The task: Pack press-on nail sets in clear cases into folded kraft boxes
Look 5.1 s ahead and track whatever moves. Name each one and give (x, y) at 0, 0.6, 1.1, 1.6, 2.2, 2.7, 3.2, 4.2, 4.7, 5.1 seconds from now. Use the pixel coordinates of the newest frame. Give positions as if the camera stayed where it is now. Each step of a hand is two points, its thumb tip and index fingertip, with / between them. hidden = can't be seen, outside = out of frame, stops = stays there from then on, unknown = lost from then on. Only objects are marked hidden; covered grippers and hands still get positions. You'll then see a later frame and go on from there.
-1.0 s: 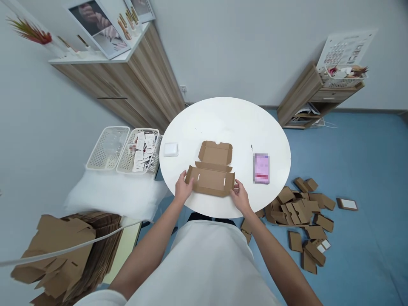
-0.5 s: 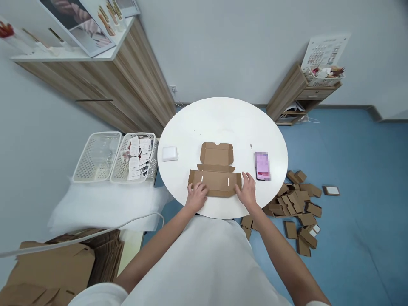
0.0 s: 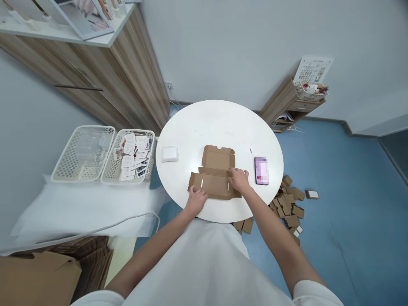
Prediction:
left hand: (201, 197)/(207, 199) (201, 197)/(206, 199) (202, 198)/(207, 200) (201, 199)/(205, 202) (206, 197)/(211, 191) (213, 199)/(219, 178) (200, 196)/(184, 186) (207, 188)/(202, 184) (204, 186)/(204, 187) (204, 184)/(202, 186)
right hand: (232, 177)/(229, 170) (233, 173)/(228, 166) (233, 183)/(228, 174) (222, 191)/(224, 177) (224, 203)/(225, 178) (229, 202)/(226, 178) (229, 196)/(226, 174) (227, 200)/(223, 177) (226, 202)/(222, 179) (225, 207)/(221, 179)

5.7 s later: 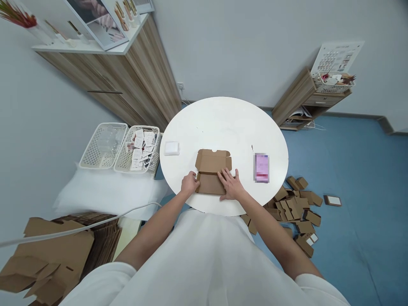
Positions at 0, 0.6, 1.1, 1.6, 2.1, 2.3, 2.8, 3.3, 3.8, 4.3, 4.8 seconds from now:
brown kraft mailer box: (212, 173) (212, 170) (214, 171) (216, 170) (216, 171) (216, 170) (217, 172) (221, 169) stops
left hand: (198, 183)/(197, 177) (207, 194)/(204, 169) (209, 195)/(213, 170) (212, 195)/(213, 169) (213, 197)/(214, 171) (215, 197)/(215, 171) (203, 188)/(202, 184) (207, 186)/(207, 183) (207, 188)/(206, 183) stops

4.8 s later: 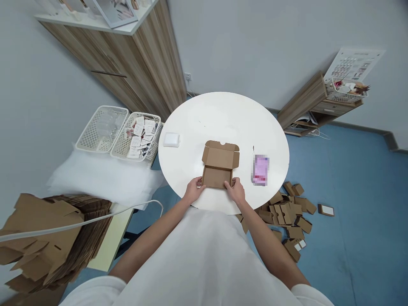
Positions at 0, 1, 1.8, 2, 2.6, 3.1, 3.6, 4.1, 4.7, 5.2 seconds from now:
white foam-wrapped nail case: (171, 139) (171, 139) (171, 139) (171, 140) (172, 145) (202, 158) (223, 172) (220, 172) (216, 169) (216, 169)
left hand: (204, 186)/(203, 177) (196, 178)/(195, 175) (164, 143)/(161, 142) (167, 142)/(166, 141) (171, 150)/(170, 148) (198, 163)/(196, 157) (213, 176)/(214, 170) (215, 178)/(214, 175) (209, 163)/(208, 162) (203, 140)/(207, 149)
right hand: (227, 182)/(232, 181) (235, 187)/(241, 180) (177, 145)/(183, 146) (177, 141)/(182, 141) (180, 151)/(183, 149) (210, 164)/(212, 162) (227, 178)/(228, 172) (226, 180)/(224, 174) (234, 171)/(235, 167) (249, 152)/(243, 154)

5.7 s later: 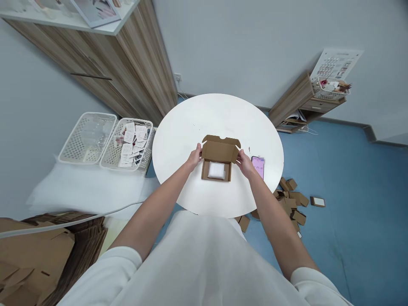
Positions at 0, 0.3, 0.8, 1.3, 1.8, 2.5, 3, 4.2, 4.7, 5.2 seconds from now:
brown kraft mailer box: (218, 160) (217, 163) (216, 173) (217, 176) (215, 178) (215, 178) (213, 183) (211, 170) stops
left hand: (199, 144)/(208, 150) (197, 147)/(206, 154) (198, 157)/(206, 159) (203, 175)/(203, 169) (203, 182)/(200, 173) (200, 187)/(203, 179) (199, 188)/(201, 178) (197, 171)/(199, 163) (196, 174)/(198, 165) (196, 168)/(198, 163)
right hand: (242, 149)/(233, 149) (243, 155)/(234, 154) (247, 164)/(233, 163) (239, 175)/(232, 174) (231, 187)/(230, 179) (228, 189)/(228, 183) (228, 186)/(228, 187) (227, 173)/(226, 169) (225, 178)/(226, 171) (224, 177)/(226, 171)

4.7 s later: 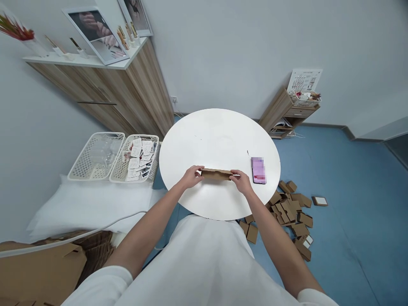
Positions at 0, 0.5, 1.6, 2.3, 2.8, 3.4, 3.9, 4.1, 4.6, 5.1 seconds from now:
brown kraft mailer box: (217, 174) (217, 172) (220, 176) (221, 188) (225, 189) (222, 187) (263, 201) (285, 209) (293, 208) (293, 208)
left hand: (203, 177)/(205, 168) (203, 171)/(204, 167) (212, 180)/(208, 177) (210, 187)/(205, 182) (206, 180)/(210, 182) (215, 184)/(214, 183) (284, 198)/(277, 186) (311, 205)/(303, 193) (310, 210)/(303, 197) (270, 194)/(264, 187)
right hand: (231, 177)/(231, 172) (230, 177)/(230, 171) (235, 182)/(236, 181) (236, 189)/(239, 186) (237, 181)/(234, 185) (244, 187)/(241, 183) (302, 214)/(302, 210) (325, 224)/(328, 223) (322, 229)/(322, 226) (289, 200)/(284, 197)

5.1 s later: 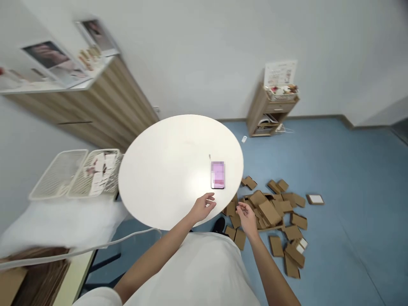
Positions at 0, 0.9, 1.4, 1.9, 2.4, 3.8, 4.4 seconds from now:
clear case of press-on nails: hidden hidden hidden hidden (92, 180) (93, 179) (113, 179)
left hand: (215, 203)/(215, 195) (111, 228)/(115, 221) (95, 215)/(98, 212) (86, 188)/(87, 184) (80, 184)/(88, 183) (89, 185)/(91, 179) (106, 184)/(114, 182)
right hand: (239, 208)/(239, 203) (123, 227)/(128, 223) (121, 204)/(126, 203) (101, 179)/(101, 176) (99, 179)/(97, 175) (100, 176)/(99, 174) (114, 175)/(118, 176)

